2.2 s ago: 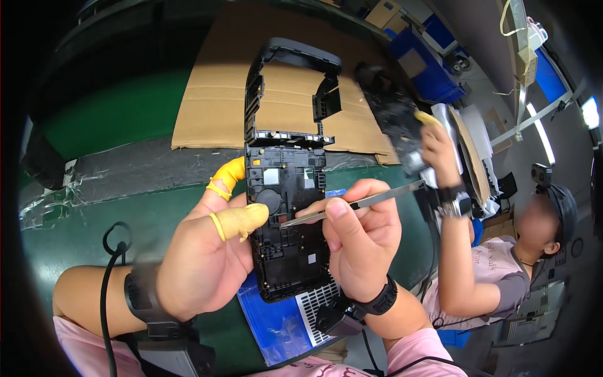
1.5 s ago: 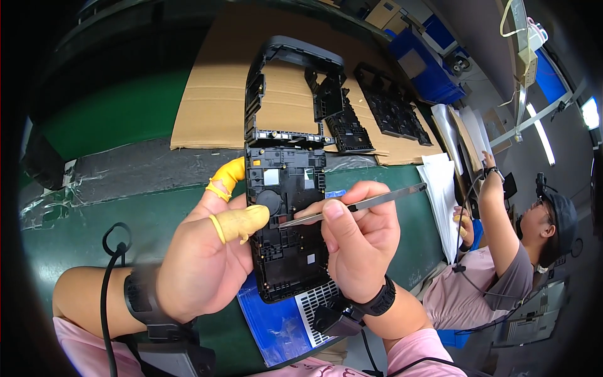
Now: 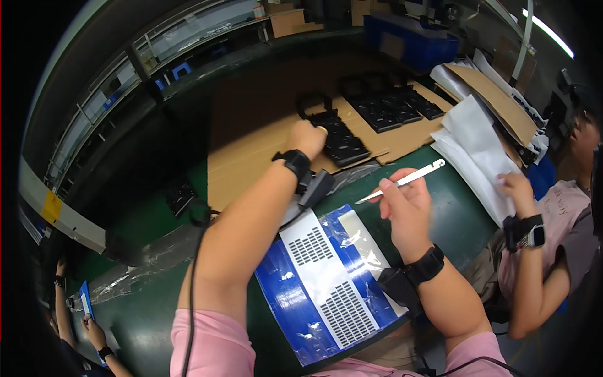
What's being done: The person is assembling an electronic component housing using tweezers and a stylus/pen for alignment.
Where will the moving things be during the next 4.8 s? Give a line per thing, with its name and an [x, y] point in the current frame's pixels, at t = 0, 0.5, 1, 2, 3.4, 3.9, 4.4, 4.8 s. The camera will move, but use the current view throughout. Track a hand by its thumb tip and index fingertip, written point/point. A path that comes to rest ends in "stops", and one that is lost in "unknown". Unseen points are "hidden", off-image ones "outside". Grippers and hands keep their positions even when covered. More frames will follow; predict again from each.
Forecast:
metal tweezers: [400, 182] [381, 215] [371, 218] [318, 230] [374, 190] [372, 215] [370, 213] [309, 215]
black plastic housing: [334, 133] [273, 210] [251, 213] [195, 217] [189, 214] [197, 212] [192, 216] [174, 225]
left hand: [324, 129]/[313, 132] [247, 205]/[258, 197] [242, 208]/[255, 196] [230, 216]/[251, 200] [262, 253]/[235, 193] [216, 206]/[228, 186] [233, 215]/[244, 196] [237, 226]/[255, 205]
right hand: [386, 182]/[395, 177] [361, 222]/[368, 214] [356, 227]/[362, 220] [306, 239]/[313, 222] [360, 192]/[369, 181] [359, 221]/[365, 213] [358, 217]/[365, 208] [293, 226]/[304, 208]

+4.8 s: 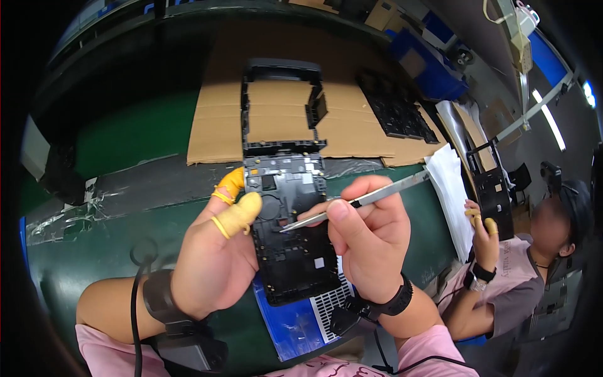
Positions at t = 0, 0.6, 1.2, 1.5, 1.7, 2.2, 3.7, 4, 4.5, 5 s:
metal tweezers: [356, 203] [352, 215] [361, 209] [413, 182] [417, 184] hidden [372, 216] [374, 217] [372, 201] [373, 208]
black plastic housing: [287, 187] [280, 205] [275, 218] [227, 179] [167, 103] [144, 105] stops
black plastic housing: hidden [317, 113] [317, 113] [317, 113] [317, 113] [317, 113] [279, 138] [283, 151] [302, 158] [305, 161]
right hand: [334, 211]/[348, 192] [335, 216]/[347, 200] [350, 207]/[361, 194] [414, 175]/[414, 172] [420, 182]/[419, 175] [516, 355]/[497, 373] [355, 219]/[356, 210] [362, 217]/[362, 210] [353, 206]/[352, 183] [356, 212]/[358, 190]

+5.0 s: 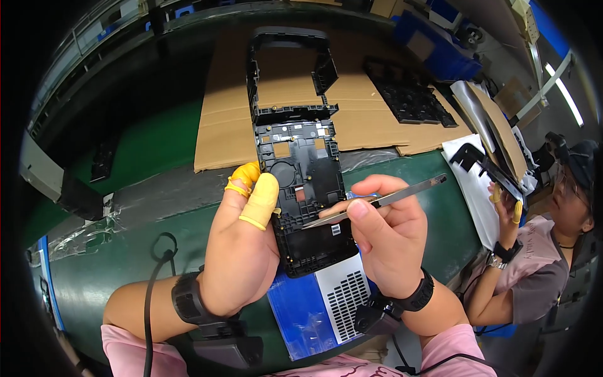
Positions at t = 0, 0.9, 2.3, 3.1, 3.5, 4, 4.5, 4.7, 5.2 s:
metal tweezers: [375, 204] [398, 213] [381, 207] [378, 213] [396, 197] [413, 173] [438, 163] [431, 164] [391, 199]
black plastic housing: [300, 160] [241, 160] [307, 193] [306, 210] [300, 188] [68, 160] stops
black plastic housing: hidden hidden hidden [354, 114] [354, 114] [354, 114] [355, 112] [326, 101] [284, 167]
left hand: [266, 174]/[286, 159] [253, 211]/[209, 128] [274, 195]/[296, 176] [276, 203]/[296, 183] [298, 220]/[288, 175] [151, 110]/[139, 102] [341, 112]/[324, 114] [305, 88]/[295, 82] [235, 148]/[250, 143]
right hand: [357, 209]/[358, 186] [382, 212]/[383, 206] [360, 206]/[366, 192] [357, 212]/[364, 198] [387, 192]/[389, 181] [409, 164]/[404, 163] [426, 154]/[428, 146] [422, 158]/[419, 149] [364, 213]/[370, 205]

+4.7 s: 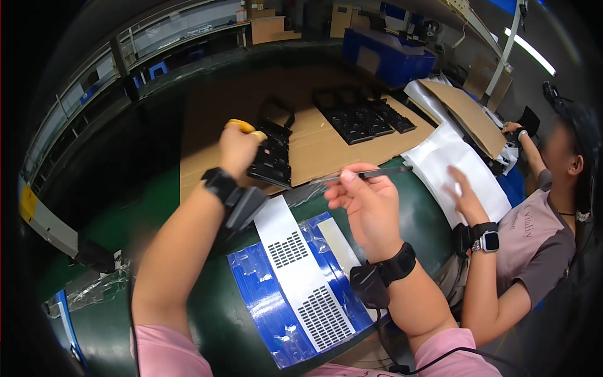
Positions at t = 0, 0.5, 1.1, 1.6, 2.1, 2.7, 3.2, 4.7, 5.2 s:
metal tweezers: [363, 175] [341, 214] [345, 224] [343, 221] [299, 238] [303, 242] [302, 241] [345, 225] [299, 221]
black plastic housing: [271, 146] [224, 207] [229, 221] [217, 218] [201, 218] [206, 222] [209, 220] [198, 214] [213, 221]
left hand: [261, 136]/[253, 133] [207, 199]/[218, 193] [222, 212]/[234, 198] [219, 218]/[231, 202] [215, 227]/[232, 207] [218, 228]/[235, 209] [245, 259]/[236, 208] [212, 212]/[225, 197] [224, 222]/[240, 207]
right hand: [351, 172]/[349, 166] [320, 230]/[325, 223] [330, 234]/[333, 229] [329, 228]/[333, 224] [280, 249]/[284, 235] [285, 253]/[288, 240] [283, 251]/[287, 240] [330, 231]/[334, 222] [283, 227]/[288, 214]

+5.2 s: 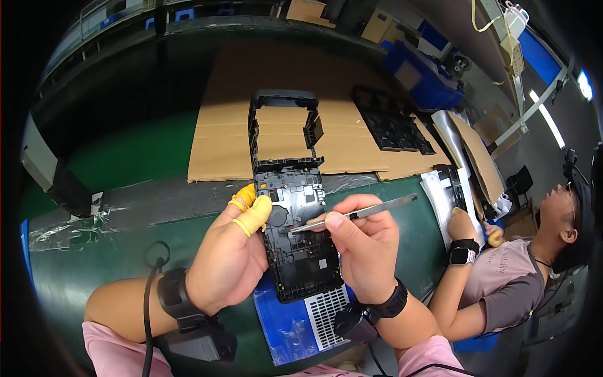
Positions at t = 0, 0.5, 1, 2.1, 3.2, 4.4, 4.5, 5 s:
metal tweezers: [353, 216] [353, 222] [353, 219] [397, 198] [413, 180] [368, 195] [364, 196] [370, 206]
black plastic housing: [292, 200] [295, 203] hidden [242, 150] hidden hidden hidden [118, 157]
black plastic housing: [379, 121] [379, 121] [379, 121] [379, 121] [390, 119] [250, 246] [246, 252] [306, 195]
right hand: [334, 219]/[339, 206] [333, 226]/[338, 213] [333, 222]/[337, 212] [381, 195]/[386, 191] [412, 179]/[407, 179] [349, 201]/[350, 202] [347, 200]/[348, 202] [345, 214]/[351, 207]

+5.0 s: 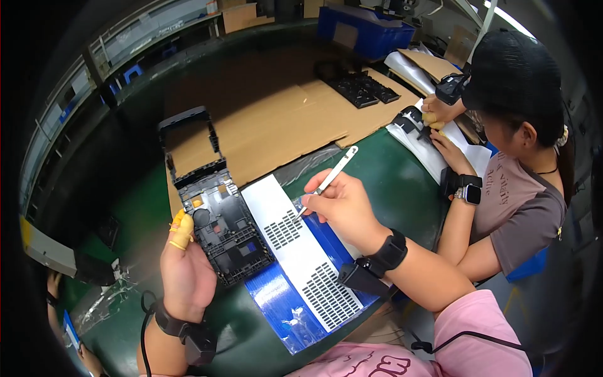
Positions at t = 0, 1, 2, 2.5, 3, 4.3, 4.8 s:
metal tweezers: [327, 182] [332, 200] [294, 227] [294, 228] [342, 190] [323, 199] [309, 206]
black plastic housing: [216, 207] [228, 217] [215, 221] [213, 223] [211, 214] [233, 216] [240, 215]
left hand: [185, 218]/[196, 204] [216, 222]/[226, 209] [210, 226]/[227, 209] [209, 227]/[226, 210] [237, 253]/[215, 202] [215, 213]/[236, 196] unknown
right hand: [305, 199]/[310, 190] [316, 209]/[318, 200] [278, 240]/[278, 226] [278, 241]/[278, 226] [328, 193]/[332, 182] [305, 215]/[307, 195] [291, 217]/[293, 204]

